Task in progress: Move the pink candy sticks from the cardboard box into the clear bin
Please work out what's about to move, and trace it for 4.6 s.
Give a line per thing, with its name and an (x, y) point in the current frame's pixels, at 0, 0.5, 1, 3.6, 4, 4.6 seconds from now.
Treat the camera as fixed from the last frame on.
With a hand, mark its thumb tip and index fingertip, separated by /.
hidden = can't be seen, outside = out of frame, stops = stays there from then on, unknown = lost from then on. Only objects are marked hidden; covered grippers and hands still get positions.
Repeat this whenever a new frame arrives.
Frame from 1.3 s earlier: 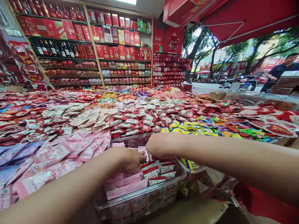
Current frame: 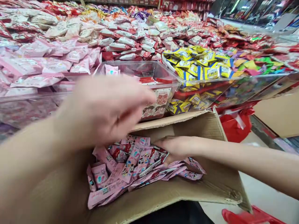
left hand: (143, 108)/(152, 101) (145, 198)/(147, 173) (137, 162)/(137, 162) unknown

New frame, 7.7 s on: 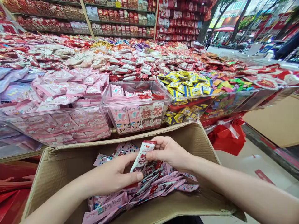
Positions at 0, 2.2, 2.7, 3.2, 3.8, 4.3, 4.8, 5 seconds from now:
red and white candy packet: (142, 160) (138, 90) (139, 89) hidden hidden hidden hidden hidden
left hand: (143, 175)/(149, 164) (134, 96)/(136, 91) (136, 96)/(137, 92) (147, 85)/(146, 82) (127, 190)/(128, 187) (134, 168)/(136, 167) (144, 158)/(144, 155) (147, 158)/(148, 155)

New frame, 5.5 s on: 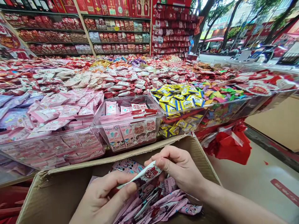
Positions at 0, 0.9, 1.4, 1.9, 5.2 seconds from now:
red and white candy packet: (143, 175) (140, 174) (134, 179) (136, 186) (144, 96)
left hand: (134, 180)/(139, 179) (139, 190)/(136, 165) (141, 177)/(141, 165) (137, 172)/(137, 179) (148, 102)/(147, 98)
right hand: (156, 161)/(155, 166) (156, 152)/(160, 158) (139, 199)/(145, 192) (137, 197)/(151, 199) unknown

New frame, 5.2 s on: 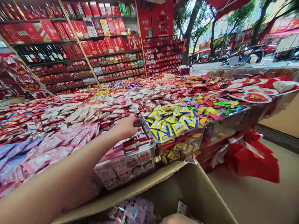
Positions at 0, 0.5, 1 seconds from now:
left hand: (142, 130)/(142, 125) outside outside

